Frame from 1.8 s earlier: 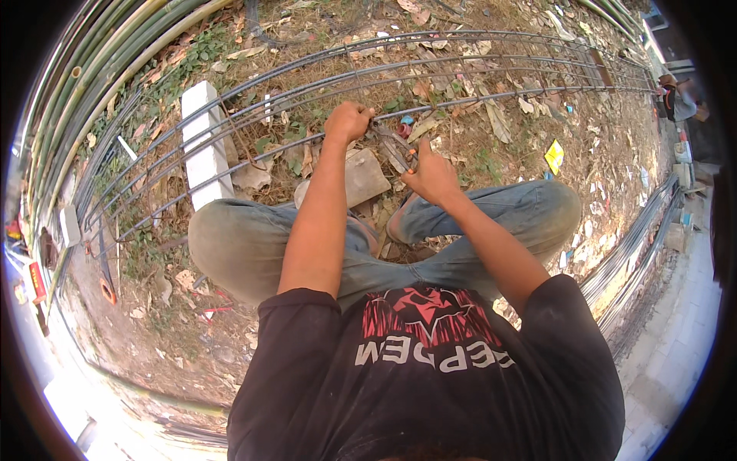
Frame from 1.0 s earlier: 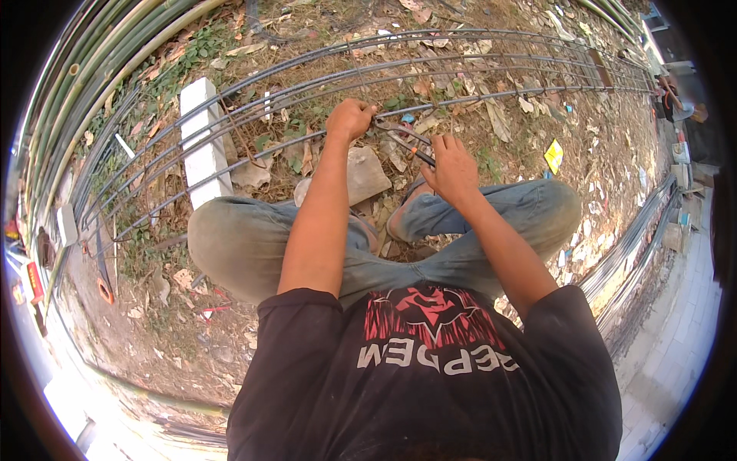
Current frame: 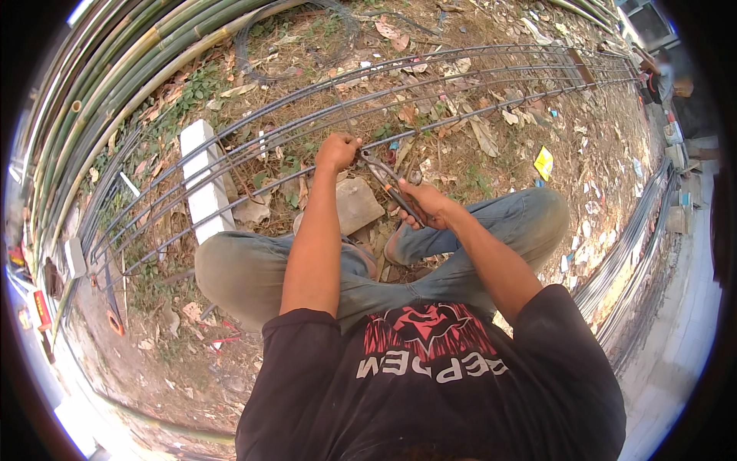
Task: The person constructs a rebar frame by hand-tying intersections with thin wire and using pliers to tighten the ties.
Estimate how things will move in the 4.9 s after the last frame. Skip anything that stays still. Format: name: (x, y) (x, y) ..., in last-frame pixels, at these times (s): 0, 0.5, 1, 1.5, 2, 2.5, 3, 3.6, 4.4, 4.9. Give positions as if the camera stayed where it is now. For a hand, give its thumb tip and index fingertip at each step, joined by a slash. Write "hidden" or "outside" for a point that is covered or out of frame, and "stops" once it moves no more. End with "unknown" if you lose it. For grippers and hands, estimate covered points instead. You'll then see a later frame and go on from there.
metal pliers with black and orange handles: (391, 187) (387, 186) (384, 179) (386, 187) (385, 191) (387, 197) (392, 147) (432, 98) stops
rusty rectangular rebar stirrup: (234, 171) (234, 171) (234, 171) (234, 171) (234, 171) (234, 171) (234, 171) (234, 171) (227, 163) (275, 148)
thin tie wire: hidden hidden hidden hidden hidden hidden hidden (397, 129) (380, 188) (373, 195)
left hand: (360, 141)/(356, 148) (357, 135)/(350, 139) (328, 137)/(331, 147) (348, 164)/(354, 172) (354, 159)/(363, 160) (295, 128)/(301, 146) (356, 154)/(368, 163) (345, 150)/(348, 154) (236, 165)/(232, 169) (295, 152)/(293, 152)
right hand: (398, 187)/(402, 204) (395, 186)/(392, 198) (393, 200)/(405, 178) (379, 200)/(382, 205) (386, 192)/(382, 197) (406, 214)/(392, 204) (392, 164)/(385, 145) (398, 139)/(399, 140) (385, 190)/(388, 191) (383, 197)/(373, 193)

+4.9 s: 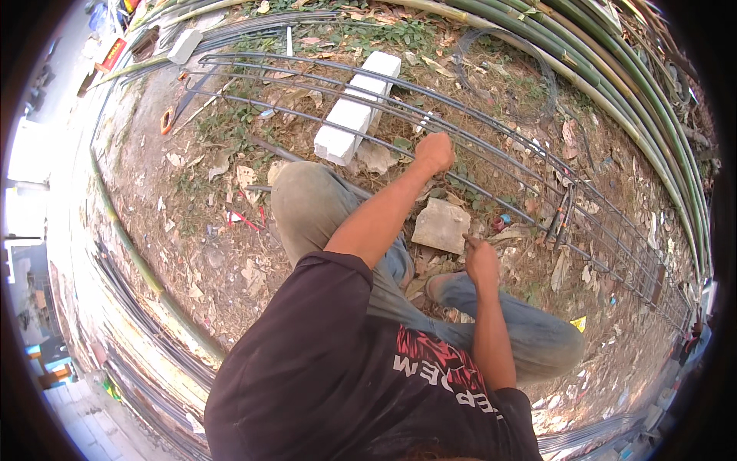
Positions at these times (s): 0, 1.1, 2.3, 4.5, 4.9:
thin tie wire: (466, 236) (486, 220) (428, 203) (435, 173) (443, 166)
left hand: (447, 153)/(443, 151) (485, 217)/(478, 212) (440, 175)/(432, 166) (436, 170)/(428, 165) (437, 170)/(429, 166)
right hand: (472, 244)/(467, 235) (488, 231)/(486, 224) (424, 220)/(431, 213) (440, 186)/(439, 184) (456, 172)/(458, 168)

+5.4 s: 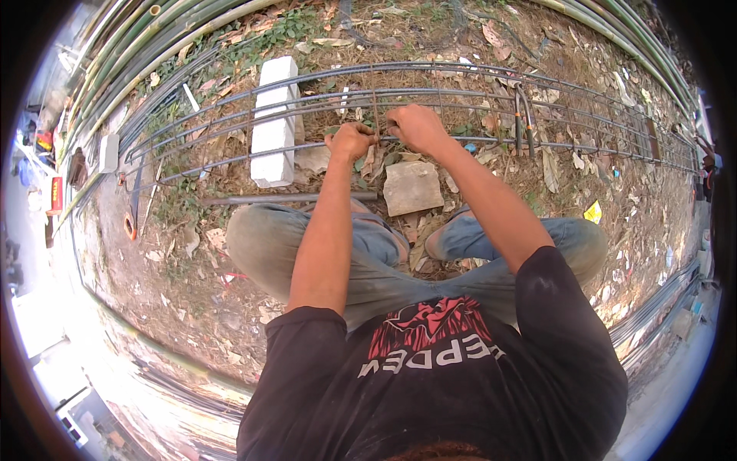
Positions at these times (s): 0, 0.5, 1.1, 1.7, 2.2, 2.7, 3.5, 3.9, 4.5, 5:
metal pliers with black and orange handles: (523, 118) (523, 118) (523, 118) (523, 118) (523, 118) (523, 118) (527, 109) (461, 161) (401, 133) (408, 174)
rusty rectangular rebar stirrup: (374, 101) (374, 102) (375, 98) (373, 107) (365, 99) (374, 105) (384, 101) (390, 98) (396, 95) (396, 94)
left hand: (379, 139)/(370, 136) (379, 147)/(369, 141) (378, 143)/(370, 139) (382, 140)/(376, 137) (383, 143)/(377, 137) (383, 141)/(378, 138) (404, 118)/(380, 131) (409, 114)/(393, 126) (414, 112)/(398, 116) (412, 118)/(398, 119)
right hand: (395, 132)/(394, 126) (391, 130)/(388, 127) (389, 143)/(393, 143) (398, 163)/(400, 151) (386, 122)/(383, 123) (394, 145)/(399, 144) (523, 123)/(540, 118) (465, 153)/(459, 144) (428, 132)/(406, 119) (400, 194)/(415, 186)

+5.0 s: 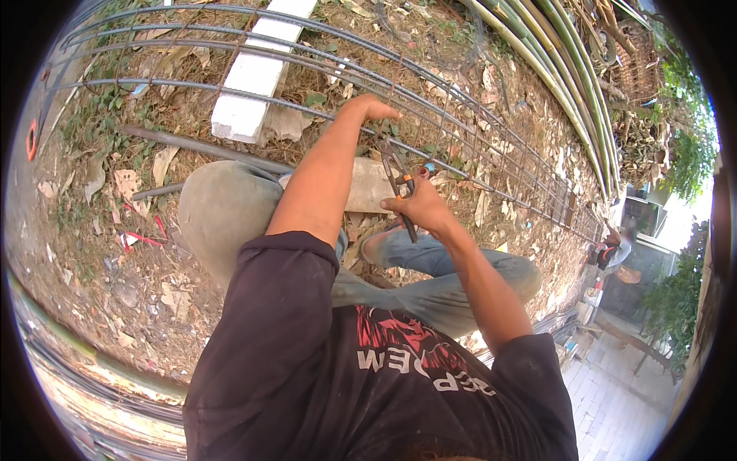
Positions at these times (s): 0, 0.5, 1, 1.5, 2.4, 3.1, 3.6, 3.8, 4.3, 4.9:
metal pliers with black and orange handles: (397, 182) (375, 180) (389, 183) (421, 142) (416, 156) (392, 183) (388, 181) (401, 172) (399, 169) (396, 173)
right hand: (383, 200)/(394, 194) (366, 204)/(384, 187) (388, 199)/(390, 201) (442, 144)/(444, 135) (421, 170)/(436, 167) (396, 192)/(388, 202) (378, 200)/(383, 202) (403, 196)/(420, 177) (397, 186)/(408, 177) (389, 197)/(402, 192)

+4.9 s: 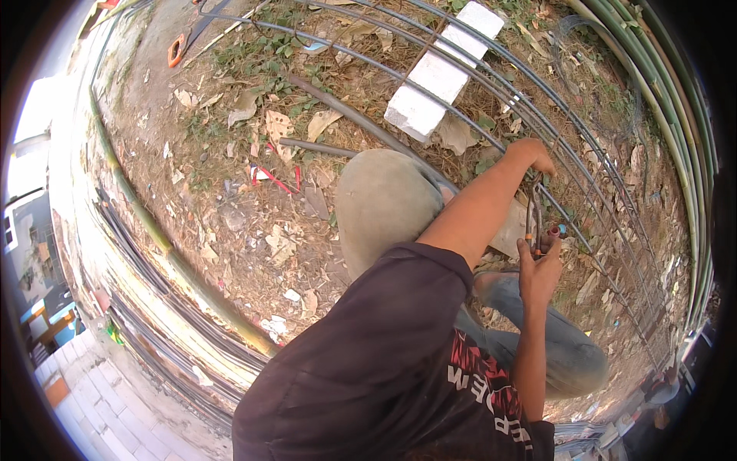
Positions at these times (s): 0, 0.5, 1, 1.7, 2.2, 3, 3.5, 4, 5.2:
metal pliers with black and orange handles: (536, 224) (517, 225) (501, 231) (506, 220) (509, 233) (506, 240) stops
thin tie wire: (537, 183) (533, 180) (528, 177) (522, 166) (522, 166) hidden hidden hidden hidden
left hand: (552, 178)/(535, 164) (552, 179)/(532, 163) (556, 171)/(522, 155) (470, 186)/(466, 181) (485, 175)/(472, 167) (668, 354)/(670, 345) (686, 213)/(685, 189) (518, 98)/(508, 91) (435, 53)/(434, 51)
right hand: (522, 243)/(534, 243) (517, 230)/(501, 241) (532, 234)/(500, 233) (513, 252)/(518, 241) (532, 278)/(534, 266) (666, 377)/(676, 353) (668, 318)/(669, 307) (652, 311)/(655, 305) (630, 259)/(628, 252)

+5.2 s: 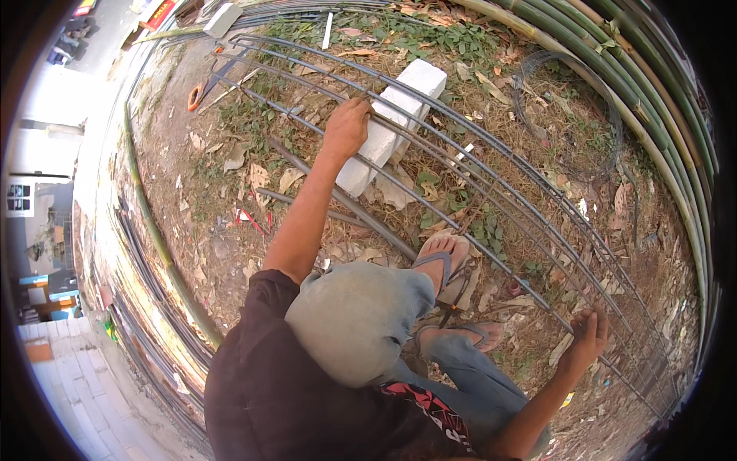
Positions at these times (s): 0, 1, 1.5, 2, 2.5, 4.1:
left hand: (371, 116)/(372, 113) (420, 150)/(409, 144) (425, 155)/(416, 135) (427, 160)/(421, 136) (514, 127)/(514, 117) (491, 146)/(494, 137)
right hand: (596, 313)/(595, 305) (564, 314)/(562, 302) (560, 314)/(557, 304) (560, 313)/(559, 302) (560, 311)/(557, 302) (568, 312)/(565, 303)

